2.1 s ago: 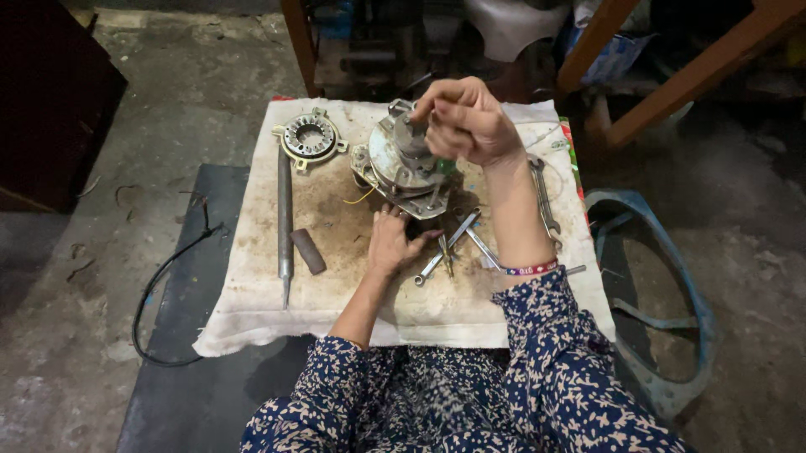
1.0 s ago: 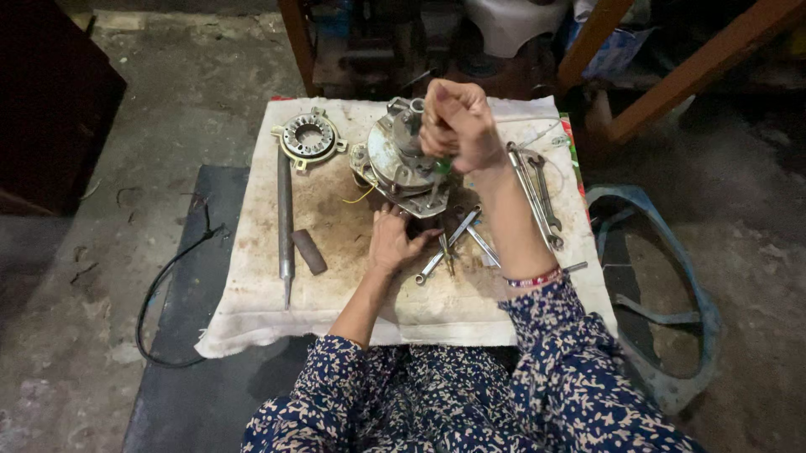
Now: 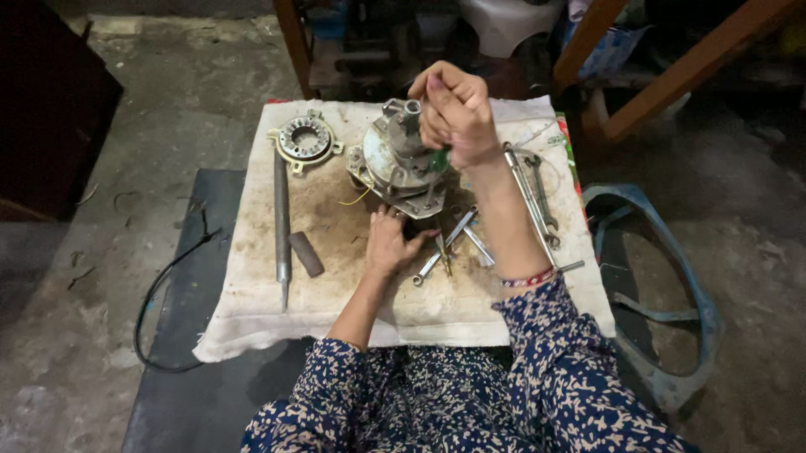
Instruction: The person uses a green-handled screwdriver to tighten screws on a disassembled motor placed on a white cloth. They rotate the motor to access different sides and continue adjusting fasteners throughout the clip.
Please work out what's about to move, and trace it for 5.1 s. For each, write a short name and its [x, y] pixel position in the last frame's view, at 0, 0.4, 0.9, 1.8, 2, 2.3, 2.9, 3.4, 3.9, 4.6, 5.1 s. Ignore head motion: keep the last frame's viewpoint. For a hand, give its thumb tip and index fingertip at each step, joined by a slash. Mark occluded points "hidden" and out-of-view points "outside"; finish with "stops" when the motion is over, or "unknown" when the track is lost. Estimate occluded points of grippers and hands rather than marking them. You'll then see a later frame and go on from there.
right hand: [435, 77]/[419, 99] [445, 79]/[432, 103] [432, 109]/[417, 132] [431, 122]/[411, 135] [453, 71]/[433, 106] [447, 85]/[441, 118] [424, 105]/[415, 131] [425, 97]/[427, 115] [439, 120]/[432, 136] [431, 124]/[410, 132] [464, 81]/[446, 95]

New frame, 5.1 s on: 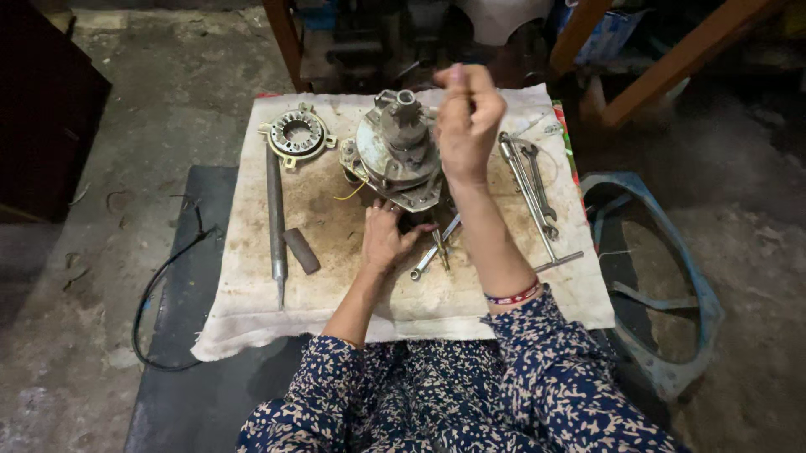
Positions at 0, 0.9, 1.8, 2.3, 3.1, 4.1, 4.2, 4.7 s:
right hand: [458, 73]/[440, 88] [412, 107]/[397, 121] [422, 109]/[406, 127] [460, 78]/[448, 104] [407, 85]/[391, 99] [411, 90]/[403, 121] [432, 70]/[418, 97] [423, 96]/[414, 130]

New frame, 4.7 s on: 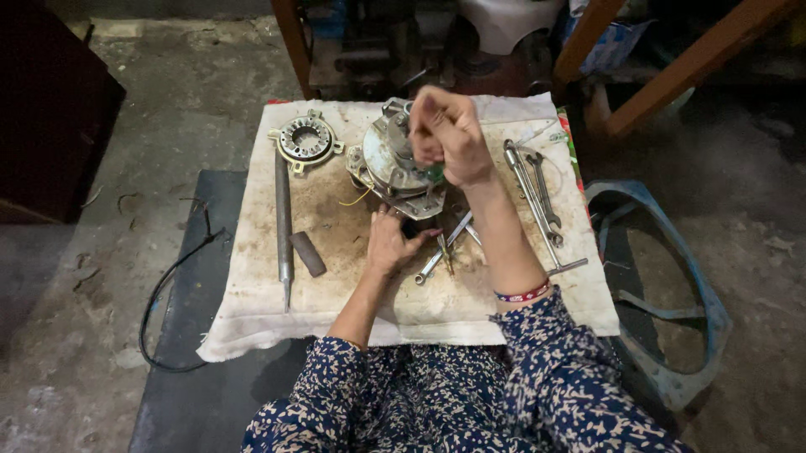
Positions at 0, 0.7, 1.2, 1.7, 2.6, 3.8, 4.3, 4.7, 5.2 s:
green-handled screwdriver: [436, 172] [437, 136] [456, 126] [422, 171] hidden [498, 193] [498, 196] [489, 202] [489, 202]
left hand: [433, 234]/[417, 206] [429, 234]/[418, 210] [440, 229]/[421, 216] [437, 232]/[425, 206] [441, 229]/[428, 211] [432, 232]/[418, 208] [443, 226]/[427, 207] [438, 214]/[383, 193] [417, 212]/[370, 176]
right hand: [428, 102]/[418, 135] [442, 87]/[450, 131] [463, 87]/[453, 130] [444, 101]/[444, 145] [447, 104]/[444, 149] [502, 135]/[501, 146] [494, 155]/[496, 158] [465, 125]/[453, 123] [457, 135]/[445, 130]

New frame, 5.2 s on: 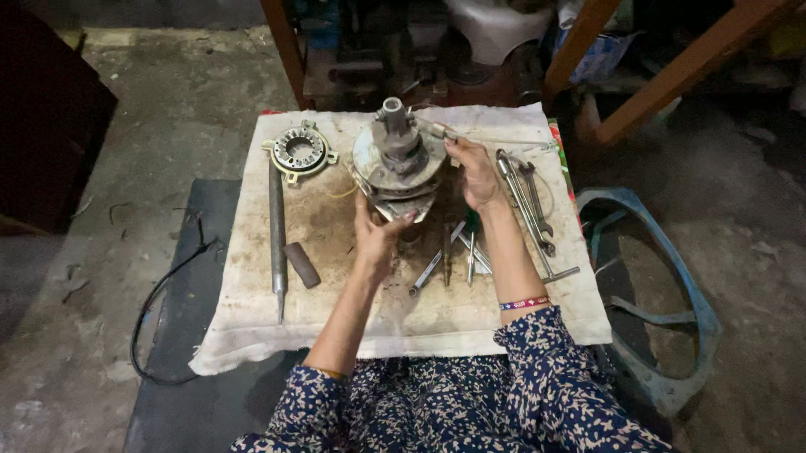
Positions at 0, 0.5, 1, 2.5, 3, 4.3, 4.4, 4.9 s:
left hand: [409, 222]/[363, 187] [351, 186]/[367, 140] [354, 172]/[375, 149] [366, 220]/[366, 211] [378, 233]/[367, 226] [383, 198]/[368, 177] [378, 191]/[370, 170] [364, 199]/[379, 178]
right hand: [448, 147]/[436, 141] [431, 218]/[442, 167] [416, 246]/[432, 194] [413, 221]/[434, 193] [420, 222]/[441, 192] [450, 148]/[434, 140] [457, 151]/[440, 141] [449, 171]/[440, 159]

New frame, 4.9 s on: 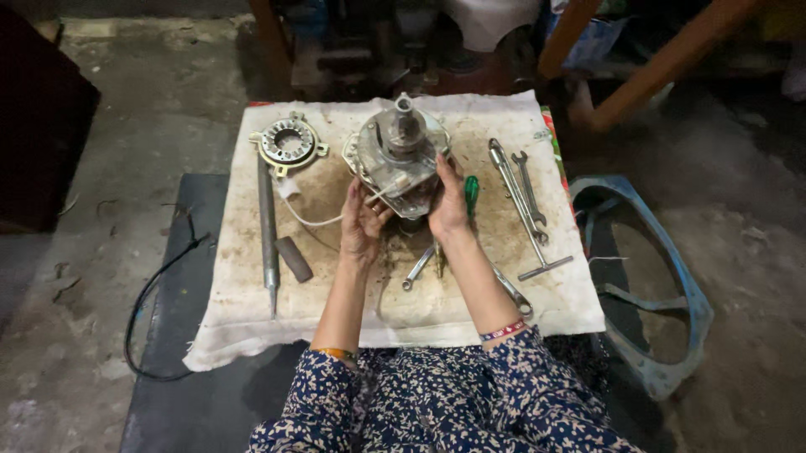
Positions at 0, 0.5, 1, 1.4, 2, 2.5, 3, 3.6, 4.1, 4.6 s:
green-handled screwdriver: [471, 201] [464, 210] [468, 208] [451, 164] [413, 168] [396, 172] [393, 181] [388, 166] [396, 170] [405, 170]
left hand: [353, 190]/[368, 168] [425, 236]/[391, 204] [434, 221]/[407, 197] [430, 224]/[405, 196] [433, 222]/[402, 197] [433, 221]/[403, 194] [433, 222]/[401, 199] [430, 213]/[399, 198] stops
right hand: [440, 159]/[431, 147] [469, 175]/[486, 170] [467, 170]/[473, 166] [524, 126]/[479, 124] [484, 117]/[445, 130] [471, 118]/[436, 133] [446, 119]/[430, 143] [432, 118]/[420, 146] [436, 107]/[428, 147] [427, 109]/[429, 148]

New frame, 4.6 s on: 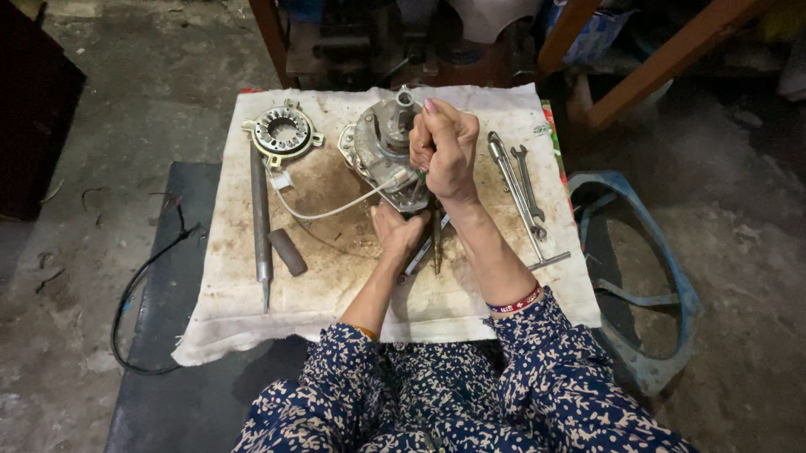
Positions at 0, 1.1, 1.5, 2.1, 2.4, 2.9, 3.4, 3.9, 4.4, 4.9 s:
left hand: [426, 214]/[402, 194] [428, 214]/[408, 197] [426, 216]/[408, 198] [427, 214]/[409, 198] [421, 222]/[411, 200] [354, 188]/[371, 174] [379, 190]/[360, 171] [368, 184]/[364, 172] [370, 183]/[381, 175] [373, 185]/[389, 172]
right hand: [432, 103]/[432, 144] [430, 107]/[436, 146] [428, 110]/[432, 148] [427, 111]/[435, 148] [435, 108]/[438, 143] [440, 110]/[442, 148] [432, 107]/[436, 147] [424, 113]/[434, 148] [404, 138]/[430, 159] [459, 83]/[441, 116]

